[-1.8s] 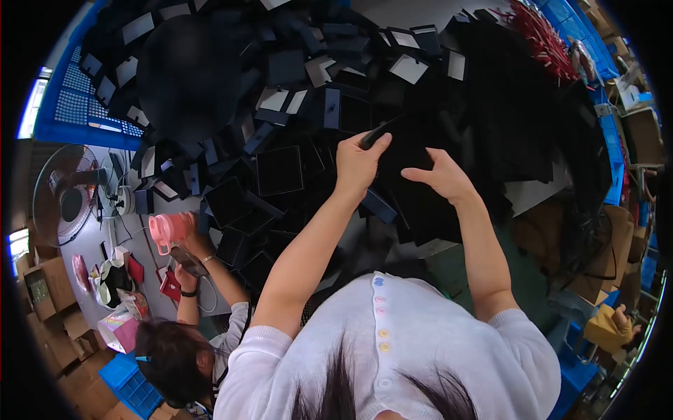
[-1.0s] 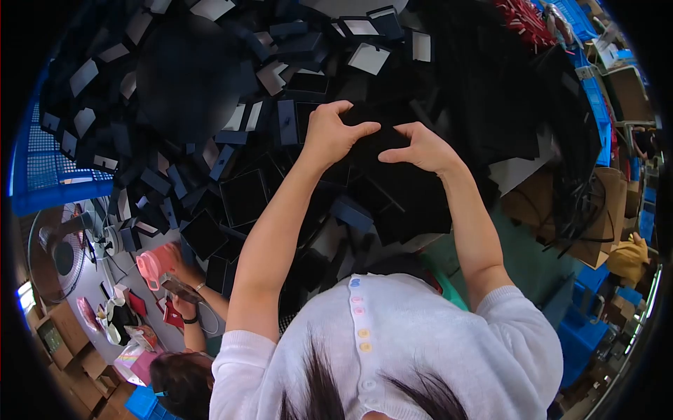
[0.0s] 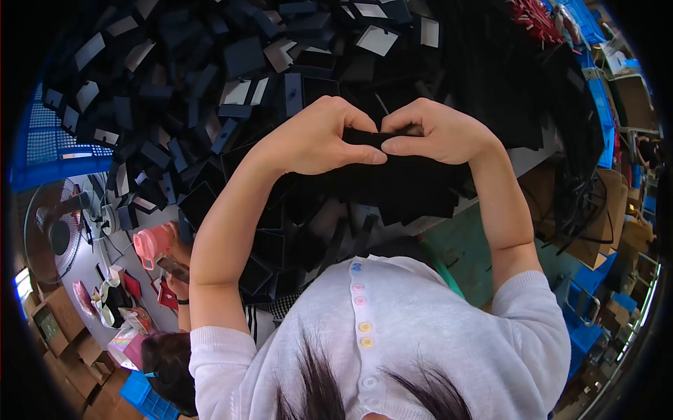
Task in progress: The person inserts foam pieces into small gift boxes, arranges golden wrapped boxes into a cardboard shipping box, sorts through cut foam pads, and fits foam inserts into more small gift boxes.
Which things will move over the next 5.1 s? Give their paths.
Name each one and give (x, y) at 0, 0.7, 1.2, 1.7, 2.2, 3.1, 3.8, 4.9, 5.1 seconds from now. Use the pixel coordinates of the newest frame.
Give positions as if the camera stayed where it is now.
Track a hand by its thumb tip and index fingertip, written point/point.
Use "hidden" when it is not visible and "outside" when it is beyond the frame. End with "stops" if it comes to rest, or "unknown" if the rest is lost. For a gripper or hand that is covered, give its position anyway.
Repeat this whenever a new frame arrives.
black pre-cut foam sheet: (379, 173) (377, 194) (379, 200) (374, 200) (409, 165) (392, 180) stops
black foam pad: hidden hidden hidden hidden (347, 132) (257, 114) (210, 202) (181, 220) (181, 220)
small navy gift box: hidden hidden hidden hidden hidden (263, 130) (210, 204) (181, 220) (181, 220)
left hand: (380, 161)/(362, 150) (378, 170)/(353, 170) (384, 166)/(351, 169) (375, 188)/(365, 173) (361, 135)/(350, 112) (219, 114)/(223, 95) (218, 200)/(178, 170) (224, 133)/(238, 111) (242, 144)/(250, 127)
right hand: (388, 150)/(389, 145) (388, 159)/(400, 165) (388, 153)/(404, 160) (393, 190)/(399, 173) (393, 120)/(391, 112) (284, 112)/(283, 57) (309, 129)/(303, 100) (280, 109)/(278, 75) (281, 118)/(282, 83)

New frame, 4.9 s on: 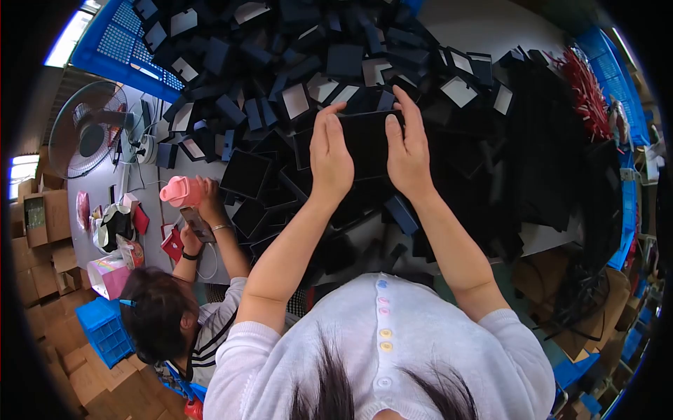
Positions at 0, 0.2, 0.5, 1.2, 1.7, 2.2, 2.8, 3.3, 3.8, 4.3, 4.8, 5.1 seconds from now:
small navy gift box: (366, 145) (366, 156) (314, 174) hidden hidden hidden hidden hidden hidden hidden hidden hidden
small navy gift box: (343, 97) (343, 97) (343, 97) (341, 88) (379, 185) (393, 186) (344, 189) hidden hidden hidden hidden hidden
black foam pad: hidden hidden hidden (456, 127) (382, 186) (397, 185) (346, 191) hidden hidden hidden hidden hidden
small navy gift box: hidden hidden hidden hidden hidden hidden (273, 87) (329, 103) (422, 186) (501, 247) (476, 225) (456, 221)
black foam pad: hidden hidden hidden hidden hidden hidden (445, 189) (426, 130) (436, 192) (510, 256) (480, 228) (460, 223)
left hand: (337, 115)/(349, 103) (344, 132)/(352, 121) (320, 162)/(308, 124) (342, 105)/(323, 107) (391, 212)/(404, 147) (390, 209)/(381, 142) (290, 89)/(271, 92) (309, 94)/(303, 77) (399, 154)/(418, 132) (537, 237)/(539, 220) (503, 241)/(505, 195) (479, 259)/(479, 173)
right hand: (389, 118)/(396, 90) (387, 126)/(394, 97) (407, 146)/(414, 118) (449, 136)/(462, 117) (386, 196)/(379, 171) (415, 148)/(403, 133) (450, 202)/(438, 171) (441, 167)/(447, 116) (461, 232)/(465, 168) (516, 290)/(547, 261) (513, 223)/(518, 216) (519, 213)/(510, 201)

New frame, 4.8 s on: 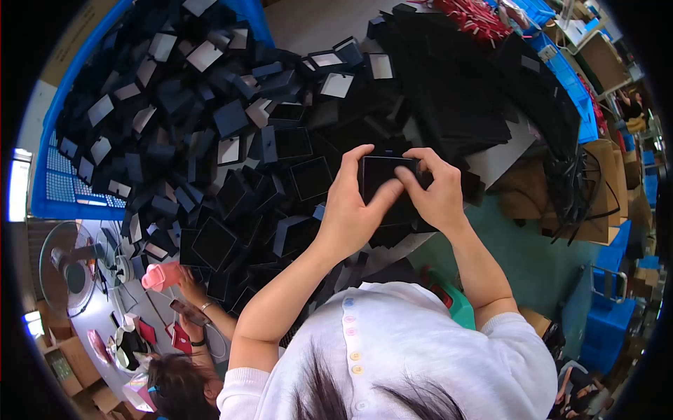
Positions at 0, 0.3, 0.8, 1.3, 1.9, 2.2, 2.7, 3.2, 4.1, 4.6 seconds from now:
small navy gift box: (391, 189) (365, 197) (274, 198) (257, 223) (257, 223) (257, 223) (257, 223) (257, 223) hidden hidden
black foam pad: (391, 189) (363, 196) (271, 198) (254, 224) hidden hidden hidden hidden hidden hidden
black foam pad: hidden (406, 200) (355, 255) (334, 253) (286, 226) (290, 224) (296, 232) (326, 276) hidden hidden
small navy gift box: hidden hidden hidden (185, 189) (255, 224) (285, 223) (297, 232) (326, 276) (282, 148) (307, 151)
black foam pad: hidden hidden hidden hidden hidden hidden hidden hidden (327, 139) (313, 153)
left hand: (397, 187)/(374, 146) (372, 216)/(328, 145) (265, 205)/(232, 159) (204, 193)/(181, 186) (239, 218)/(233, 190) (264, 210)/(270, 194) (295, 245)/(281, 193) (333, 305)/(316, 234) (285, 145)/(286, 140) (314, 137)/(297, 123)
right hand: (410, 165)/(412, 156) (397, 152)/(385, 148) (337, 221)/(328, 234) (348, 278)/(314, 239) (292, 258)/(265, 216) (297, 235)/(284, 210) (421, 216)/(387, 196) (390, 149)/(372, 113) (336, 159)/(312, 115) (319, 179)/(303, 123)

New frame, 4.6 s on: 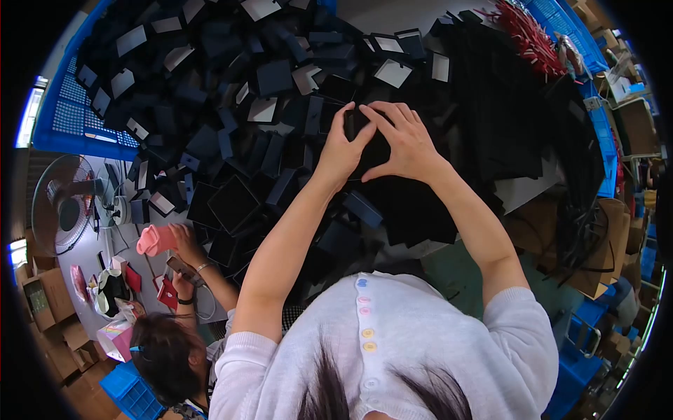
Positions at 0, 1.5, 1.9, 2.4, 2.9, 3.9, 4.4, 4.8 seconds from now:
small navy gift box: hidden (249, 188) (276, 202) (338, 198) (357, 186) hidden hidden hidden
black foam pad: hidden (287, 158) (303, 179) (335, 198) (358, 190) hidden hidden hidden
small navy gift box: hidden hidden hidden hidden hidden (223, 123) (303, 169) (368, 192)
black foam pad: hidden hidden hidden hidden hidden (457, 155) (405, 148) hidden
left hand: (375, 124)/(357, 103) (244, 210)/(242, 213) (270, 206)/(273, 196) (333, 224)/(310, 151) (353, 175)/(353, 155) (231, 131)/(226, 130) (312, 194)/(298, 147) (366, 232)/(367, 160)
right hand: (368, 169)/(369, 108) (289, 128)/(287, 117) (307, 153)/(300, 139) (338, 169)/(333, 151) (377, 164)/(375, 147) (446, 163)/(467, 138) (398, 166)/(398, 125) (410, 170)/(426, 147)

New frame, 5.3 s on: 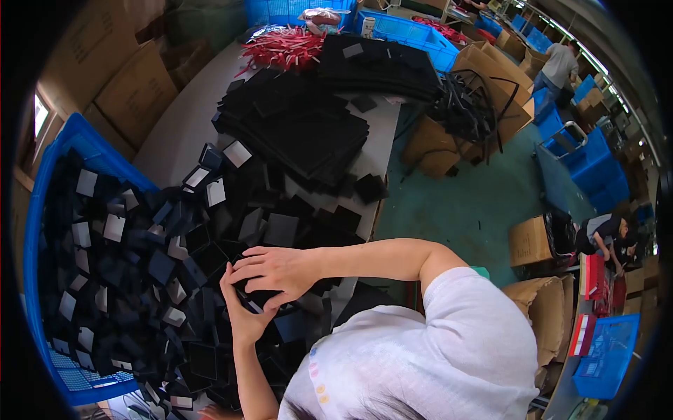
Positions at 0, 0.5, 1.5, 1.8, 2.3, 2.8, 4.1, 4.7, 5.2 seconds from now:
black foam pad: hidden hidden (277, 215) (303, 210) (234, 270) (199, 284) (211, 303) (282, 354) (395, 253)
small navy gift box: hidden hidden hidden hidden hidden hidden (213, 322) (286, 353) (374, 297)
left hand: (277, 302)/(232, 262) (278, 304)/(218, 275) (227, 285)/(213, 268) (233, 255)/(224, 238) (222, 264)/(226, 253) (191, 291)/(193, 280) (231, 326)/(182, 301) (288, 362)/(255, 309) (400, 311)/(357, 265)
right hand: (275, 309)/(256, 291) (248, 266)/(244, 256) (283, 231)/(273, 202) (316, 194)/(308, 193) (238, 292)/(216, 257) (211, 273)/(203, 248) (213, 300)/(202, 282) (291, 260)/(279, 241) (354, 202)/(351, 188)

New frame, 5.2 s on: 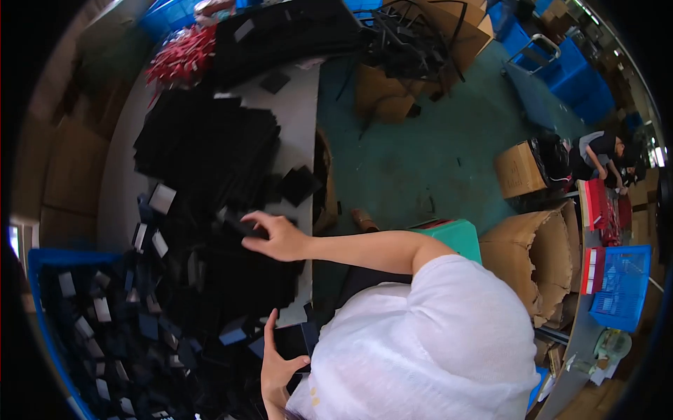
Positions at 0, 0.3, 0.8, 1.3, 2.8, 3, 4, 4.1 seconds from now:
black foam pad: (301, 297) (352, 213) hidden hidden hidden hidden hidden hidden
small navy gift box: (294, 344) (352, 213) hidden hidden hidden hidden hidden hidden
black foam scrap: (240, 225) (389, 17) hidden hidden hidden hidden hidden hidden
black foam pad: hidden hidden hidden hidden (498, 64) (483, 55) (434, 28) (431, 24)
black foam piece: hidden hidden hidden hidden (494, 63) (489, 63) (448, 12) (448, 2)
left hand: (322, 359)/(274, 309) (371, 220)/(341, 191) (291, 150)/(280, 144) (435, 119)/(430, 109) (496, 61)/(494, 62) (475, 51)/(475, 52) (432, 27)/(430, 28) (430, 24)/(428, 25)
right hand: (249, 243)/(248, 222) (383, 17)/(395, 19) (446, 145)/(448, 141) (441, 120)/(443, 120) (504, 65)/(496, 66) (496, 64)/(489, 61) (453, 14)/(449, 13) (456, 3)/(448, 2)

